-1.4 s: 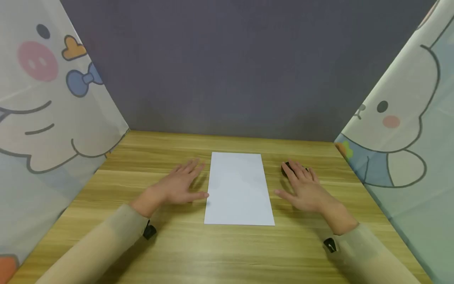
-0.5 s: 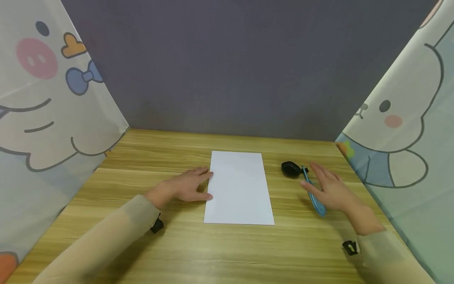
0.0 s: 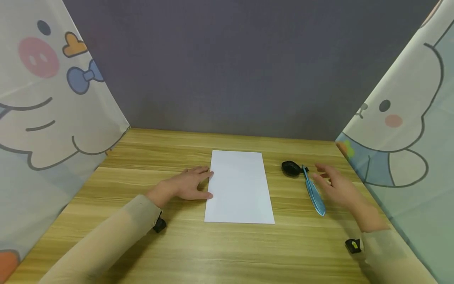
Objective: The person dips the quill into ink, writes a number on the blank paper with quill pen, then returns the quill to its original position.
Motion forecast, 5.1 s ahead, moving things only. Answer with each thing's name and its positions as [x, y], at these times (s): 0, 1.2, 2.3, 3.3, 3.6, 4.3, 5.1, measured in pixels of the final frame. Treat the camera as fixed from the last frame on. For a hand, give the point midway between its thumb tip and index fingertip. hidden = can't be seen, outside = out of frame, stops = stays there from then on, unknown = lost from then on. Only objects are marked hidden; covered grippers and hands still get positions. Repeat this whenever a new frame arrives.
blue feather quill pen: [313, 192] [315, 193] [308, 187] [325, 149] [331, 153] [327, 149] [327, 151]
right hand: [318, 172] [311, 180] [315, 179] [317, 167] [316, 164] [314, 160] [312, 161]

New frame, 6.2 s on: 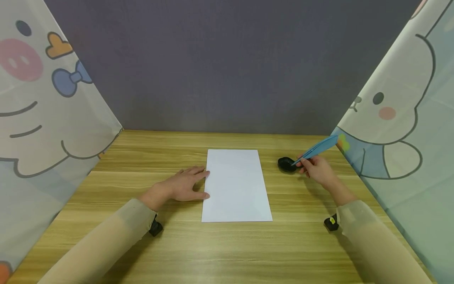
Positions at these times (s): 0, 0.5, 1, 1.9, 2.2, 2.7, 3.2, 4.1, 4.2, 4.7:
blue feather quill pen: [317, 149] [320, 149] [308, 144] [271, 134] [265, 135] [261, 135] [259, 138] [256, 137] stops
right hand: [304, 159] [305, 157] [290, 151] [256, 145] [250, 144] [247, 145] [246, 146] stops

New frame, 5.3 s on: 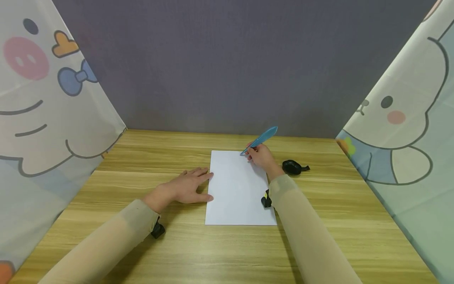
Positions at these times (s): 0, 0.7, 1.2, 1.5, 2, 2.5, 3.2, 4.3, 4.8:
blue feather quill pen: [260, 140] [259, 140] [258, 140] [257, 142] [254, 143] [251, 145] [248, 147] [243, 150] [239, 152]
right hand: [247, 148] [247, 149] [245, 150] [244, 152] [241, 154] [239, 156] [236, 159] [230, 164] [227, 167]

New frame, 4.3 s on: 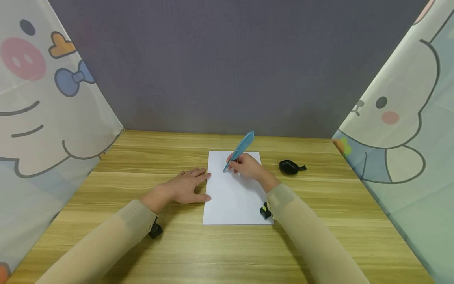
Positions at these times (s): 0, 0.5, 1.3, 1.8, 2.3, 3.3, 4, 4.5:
blue feather quill pen: [240, 150] [237, 152] [233, 156] [230, 160] [228, 164] [230, 172] [234, 177] [241, 179]
right hand: [228, 164] [224, 167] [220, 173] [219, 178] [217, 183] [220, 195] [224, 201] [231, 204]

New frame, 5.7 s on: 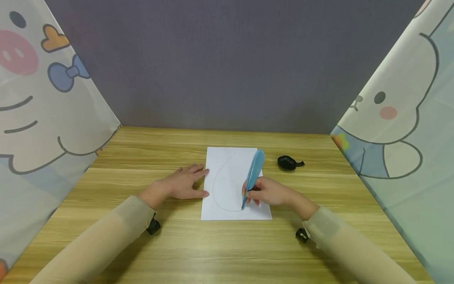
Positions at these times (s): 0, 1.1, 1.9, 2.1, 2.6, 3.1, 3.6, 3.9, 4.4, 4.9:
blue feather quill pen: [253, 174] [263, 171] [267, 167] [269, 164] [269, 159] [267, 155] [264, 152] [262, 151] [255, 149] [249, 149]
right hand: [245, 199] [256, 195] [260, 188] [261, 186] [261, 178] [259, 173] [255, 169] [251, 168] [245, 166] [239, 166]

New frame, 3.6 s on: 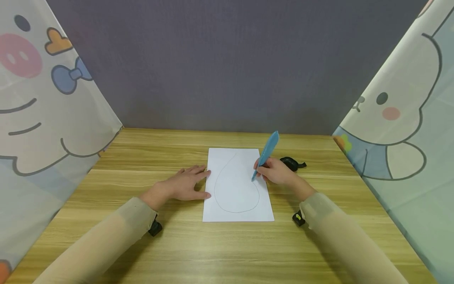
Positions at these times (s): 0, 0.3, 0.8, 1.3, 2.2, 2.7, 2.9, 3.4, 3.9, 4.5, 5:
blue feather quill pen: [266, 153] [264, 152] [257, 150] [251, 150] [243, 151] [239, 152] [236, 152] [230, 155] [227, 157] [240, 151] [262, 156]
right hand: [257, 171] [253, 169] [247, 168] [240, 167] [232, 168] [228, 170] [225, 171] [220, 174] [217, 176] [227, 170] [249, 174]

